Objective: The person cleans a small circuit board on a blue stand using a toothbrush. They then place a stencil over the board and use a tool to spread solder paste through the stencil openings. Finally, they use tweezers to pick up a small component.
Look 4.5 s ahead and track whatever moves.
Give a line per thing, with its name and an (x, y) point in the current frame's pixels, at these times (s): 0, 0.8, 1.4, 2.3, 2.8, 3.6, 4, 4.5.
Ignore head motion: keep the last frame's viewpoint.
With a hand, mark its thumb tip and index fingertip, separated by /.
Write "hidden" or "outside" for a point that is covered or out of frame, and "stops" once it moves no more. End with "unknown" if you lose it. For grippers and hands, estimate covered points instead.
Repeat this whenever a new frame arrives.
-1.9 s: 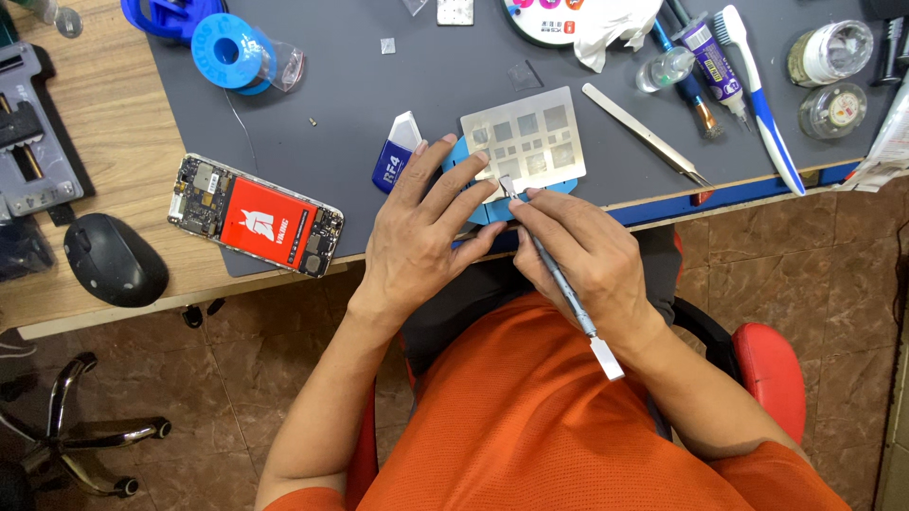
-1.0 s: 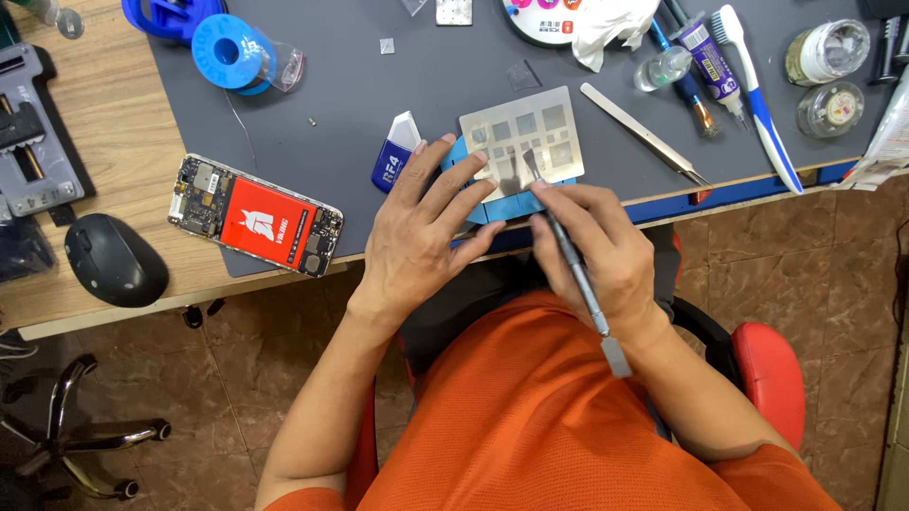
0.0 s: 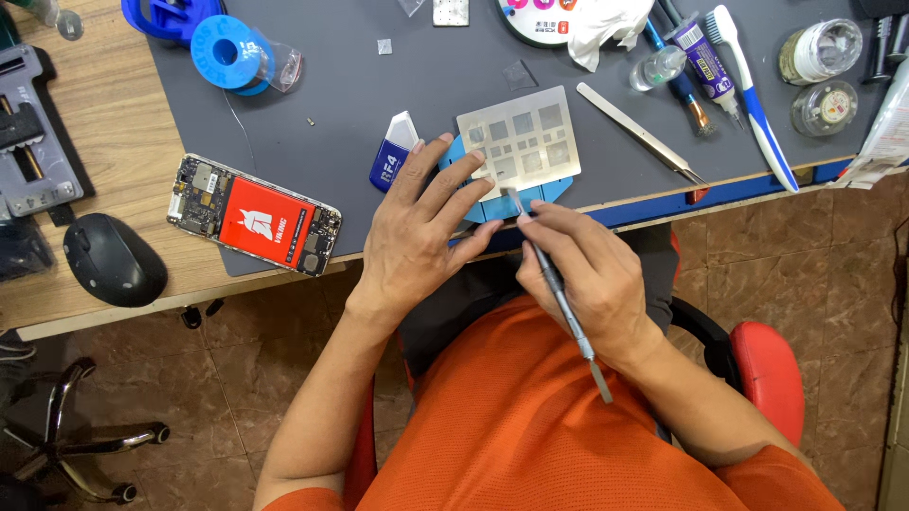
metal spatula tool: (558, 294) (556, 282) (556, 274) (551, 276) (547, 273) (556, 281) (553, 285) (564, 282)
right hand: (527, 238)/(523, 220) (522, 224)/(515, 207) (518, 222)/(510, 201) (517, 224)/(510, 203) (517, 226)/(509, 203) (520, 228)/(513, 208) (517, 233)/(511, 212) (533, 236)/(528, 210)

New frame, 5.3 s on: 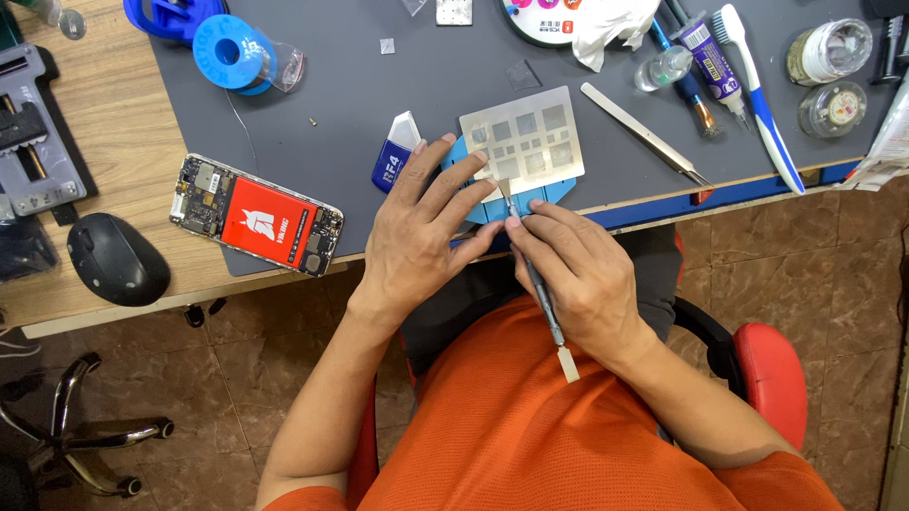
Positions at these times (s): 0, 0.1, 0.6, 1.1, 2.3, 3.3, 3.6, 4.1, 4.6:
metal spatula tool: (538, 282) (537, 283) (557, 282) (554, 294) (557, 269) (784, 48) stops
small clear sheet with black edge: (523, 74) (523, 74) (523, 74) hidden hidden hidden hidden (557, 107) (547, 166)
right hand: (514, 237)/(510, 222) (514, 237)/(509, 223) (527, 231)/(519, 217) (521, 238)/(513, 221) (531, 221)/(523, 197) (532, 69)/(530, 59) (531, 84)/(540, 60) (543, 100)/(549, 75) (556, 162)/(547, 143)

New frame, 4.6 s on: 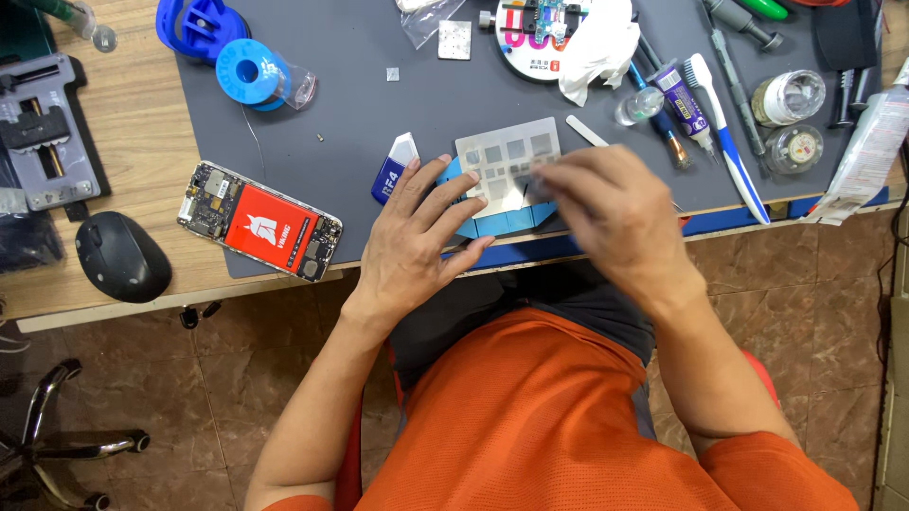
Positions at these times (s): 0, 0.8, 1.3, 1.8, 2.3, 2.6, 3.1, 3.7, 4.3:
small clear sheet with black edge: (535, 186) (529, 203) (530, 189) (533, 180) (527, 180) (523, 192) (507, 195) (500, 194) (490, 194)
right hand: (544, 183)/(536, 165) (523, 211)/(527, 194) (545, 201)/(541, 175) (548, 193)/(550, 157) (525, 199)/(538, 166) (519, 198)/(534, 174) (508, 196)/(527, 183) (513, 197)/(509, 182) (502, 194)/(500, 184)

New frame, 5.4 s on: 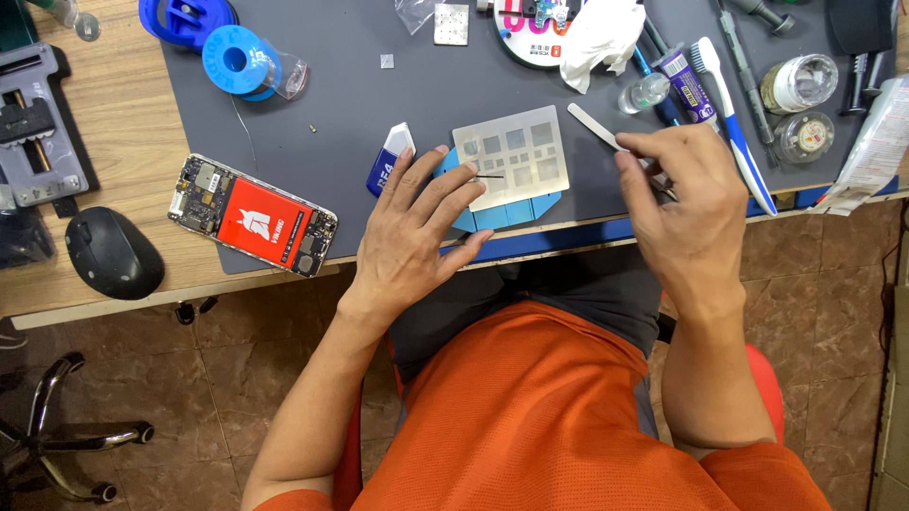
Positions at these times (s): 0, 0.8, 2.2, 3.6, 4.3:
silver tweezers: (626, 152) (754, 184) (624, 177) (496, 271) (420, 189)
left hand: (491, 229)/(484, 185) (492, 229)/(472, 194) (457, 197)/(472, 151) (469, 253)/(456, 226) (402, 180)/(381, 166)
right hand: (621, 152)/(616, 140) (658, 190)/(672, 160) (589, 172)/(588, 163) (517, 248)/(510, 229) (638, 152)/(616, 146)

